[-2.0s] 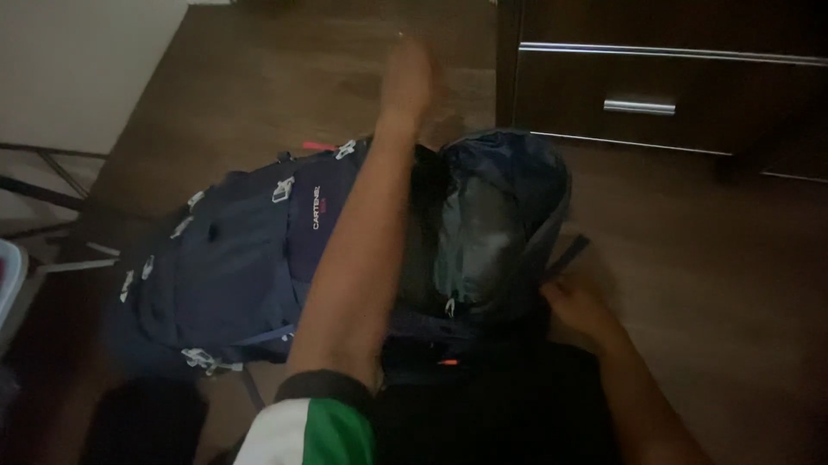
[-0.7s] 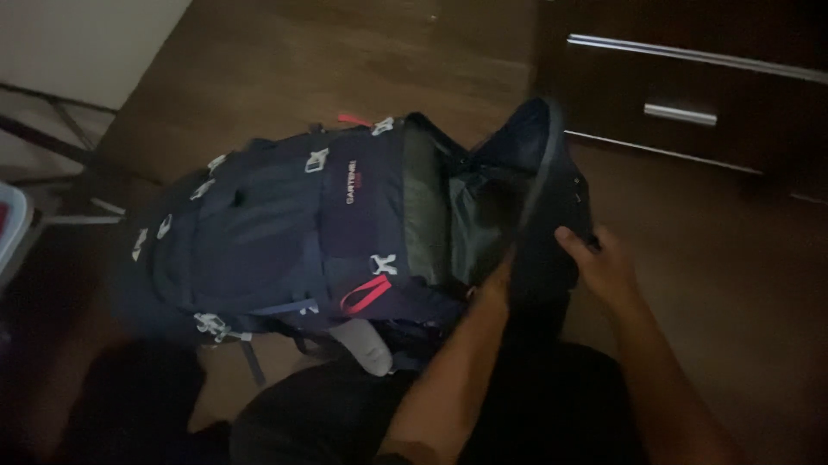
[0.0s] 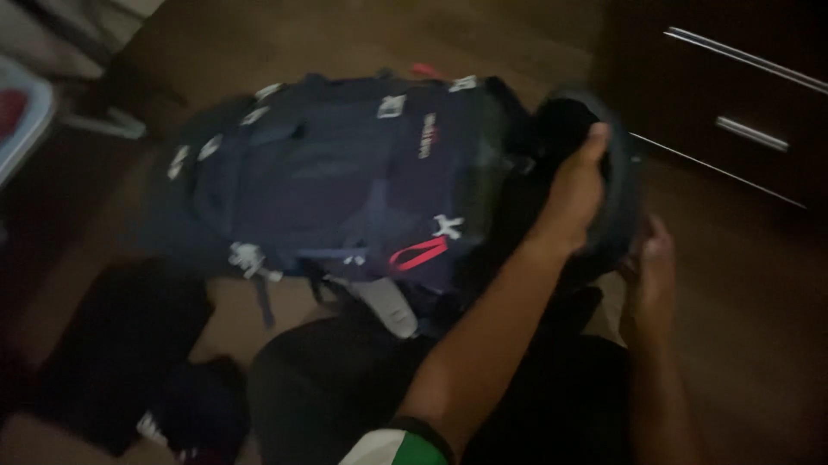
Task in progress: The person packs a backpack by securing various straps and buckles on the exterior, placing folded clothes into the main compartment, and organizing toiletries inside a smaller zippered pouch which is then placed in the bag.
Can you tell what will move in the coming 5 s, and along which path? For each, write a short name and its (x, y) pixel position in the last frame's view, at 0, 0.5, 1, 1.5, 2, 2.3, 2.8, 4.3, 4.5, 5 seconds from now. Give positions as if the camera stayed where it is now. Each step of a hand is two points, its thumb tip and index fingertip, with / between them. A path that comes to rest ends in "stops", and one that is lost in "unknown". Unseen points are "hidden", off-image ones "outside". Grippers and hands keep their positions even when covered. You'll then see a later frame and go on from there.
navy hiking backpack: (375, 187) (362, 183) (362, 183) (362, 183) (362, 183) (362, 183) (362, 183) (388, 165) (384, 156) (396, 148)
stack of folded underwear: (201, 411) (201, 411) outside outside outside (273, 459) (280, 426) (536, 123) (523, 113) (538, 104)
left hand: (593, 127)/(623, 151) (265, 409)/(274, 390) outside outside outside outside/(247, 464) outside/(240, 411) (530, 158)/(516, 132) (520, 139)/(511, 123) (550, 146)/(531, 157)
right hand: (654, 242)/(653, 215) (523, 294)/(533, 281) (374, 372)/(383, 354) (376, 348)/(389, 322) outside/(263, 425) outside/(308, 377) (312, 450)/(325, 369) (696, 101)/(691, 112) (681, 114)/(675, 132) (727, 86)/(722, 100)

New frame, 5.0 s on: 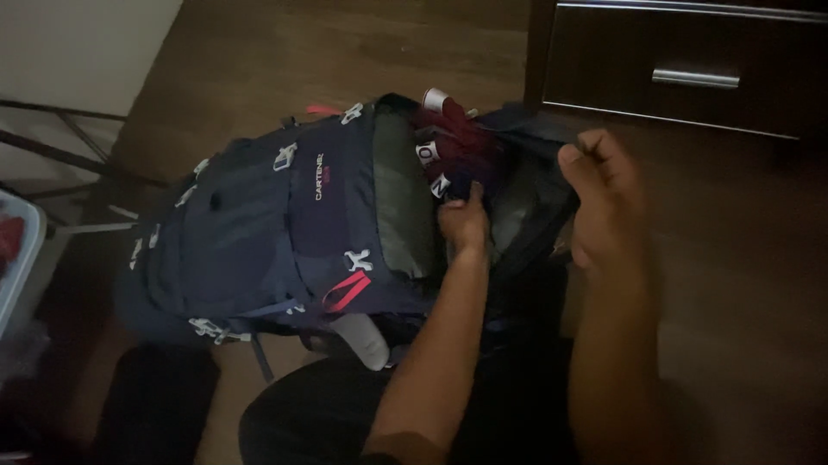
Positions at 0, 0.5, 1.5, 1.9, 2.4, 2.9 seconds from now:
navy hiking backpack: (317, 226) (320, 229) (325, 237) (326, 233) (317, 250) (251, 304)
stack of folded underwear: (455, 149) (457, 153) (462, 157) (471, 157) (452, 180) (452, 180)
left hand: (475, 188)/(462, 199) (503, 197)/(496, 197) (476, 191)/(466, 193) (497, 189)/(469, 145) (499, 286)/(490, 268) (277, 431)/(283, 414)
right hand: (566, 147)/(567, 160) (518, 193)/(515, 206) (537, 186)/(526, 198) (580, 168)/(578, 171) (534, 200)/(562, 154) (506, 305)/(504, 288)

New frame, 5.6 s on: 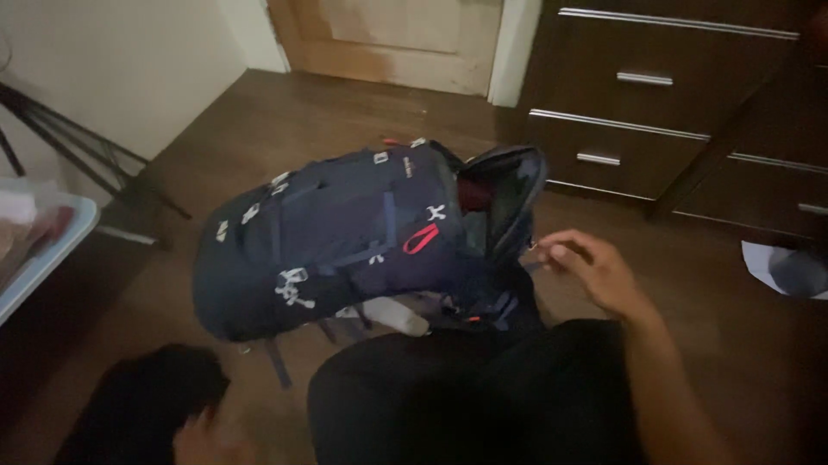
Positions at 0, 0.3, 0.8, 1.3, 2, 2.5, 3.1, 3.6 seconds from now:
folded black jeans: (142, 407) (142, 407) (142, 407) (142, 407) outside outside (48, 323) (264, 137)
right hand: (550, 251)/(537, 250) (569, 255)/(559, 259) (578, 269)/(571, 274) unknown

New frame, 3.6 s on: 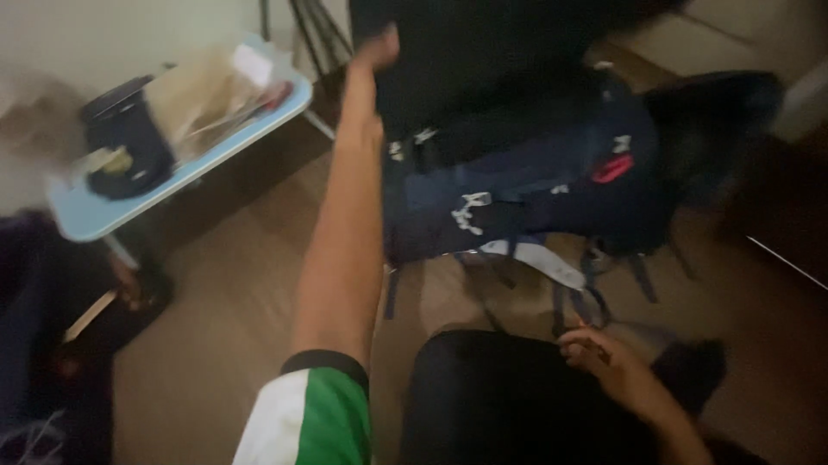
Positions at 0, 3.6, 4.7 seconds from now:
right hand: (570, 350)/(564, 345) outside outside

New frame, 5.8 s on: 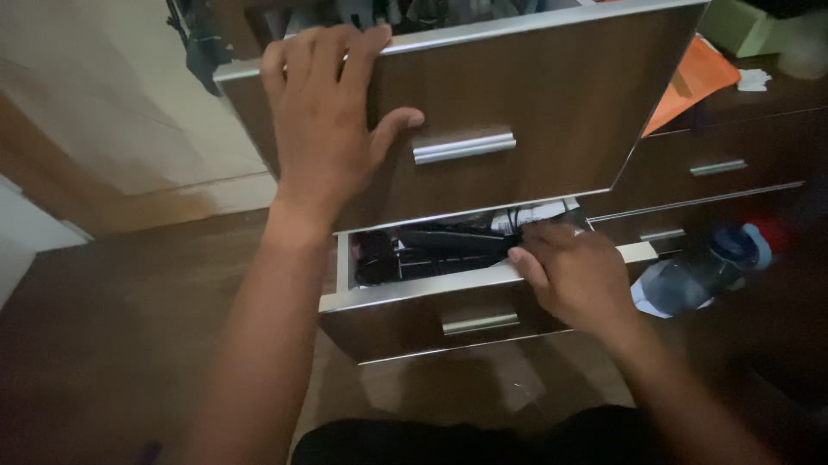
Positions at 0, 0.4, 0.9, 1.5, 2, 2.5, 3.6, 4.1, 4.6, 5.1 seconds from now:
wooden drawer with silver handle: (479, 316) (479, 321) (483, 317) (483, 317) (483, 317) (483, 317) (489, 333) (488, 305) (454, 236) (438, 175)
wooden drawer with silver handle: (463, 145) (447, 111) (456, 122) (463, 111) (454, 92) (462, 109) (462, 109) (462, 109) (456, 119) (447, 72)
black zippered pouch: (441, 196) (441, 196) (441, 196) (438, 206) (450, 192) (468, 205) hidden (678, 350) (635, 349) (621, 317)
left hand: (417, 113)/(378, 40) (400, 78)/(364, 4) (407, 90)/(370, 20) (423, 70)/outside (411, 58)/outside (420, 227)/(437, 186) (454, 338)/(453, 281) (468, 300)/(447, 217) (440, 217)/(427, 160) (433, 163)/(423, 105)
right hand: (515, 253)/(524, 249) (522, 263)/(526, 263) (496, 245)/(497, 200) (474, 242)/(478, 205) (474, 260)/(483, 217) (482, 244)/(490, 229) unknown

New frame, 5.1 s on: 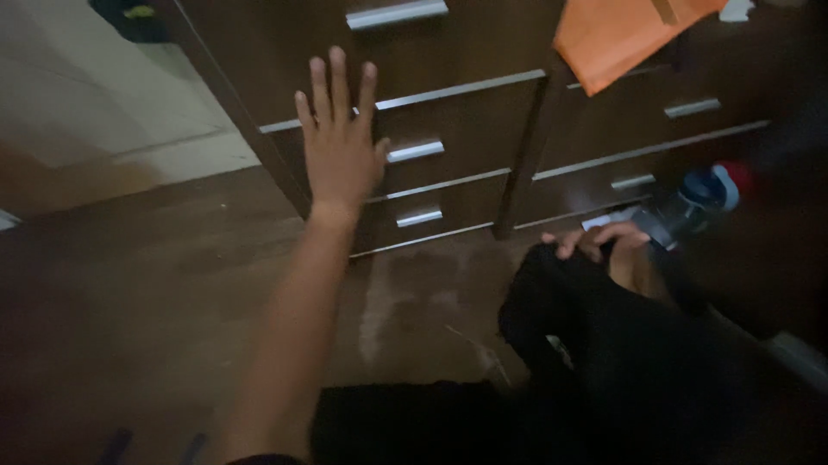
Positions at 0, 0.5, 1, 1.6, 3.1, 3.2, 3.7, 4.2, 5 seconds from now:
wooden drawer with silver handle: (397, 26) (394, 68) (394, 68) (394, 68) hidden hidden hidden hidden hidden
black zippered pouch: (595, 323) (475, 330) (322, 444) outside outside outside outside outside outside
left hand: (390, 136)/(370, 68) (431, 323)/(467, 323) (328, 440)/(277, 390) outside outside outside outside outside outside
right hand: (638, 250)/(595, 237) (515, 303)/(490, 285) (349, 409)/(323, 365) outside outside outside outside outside outside

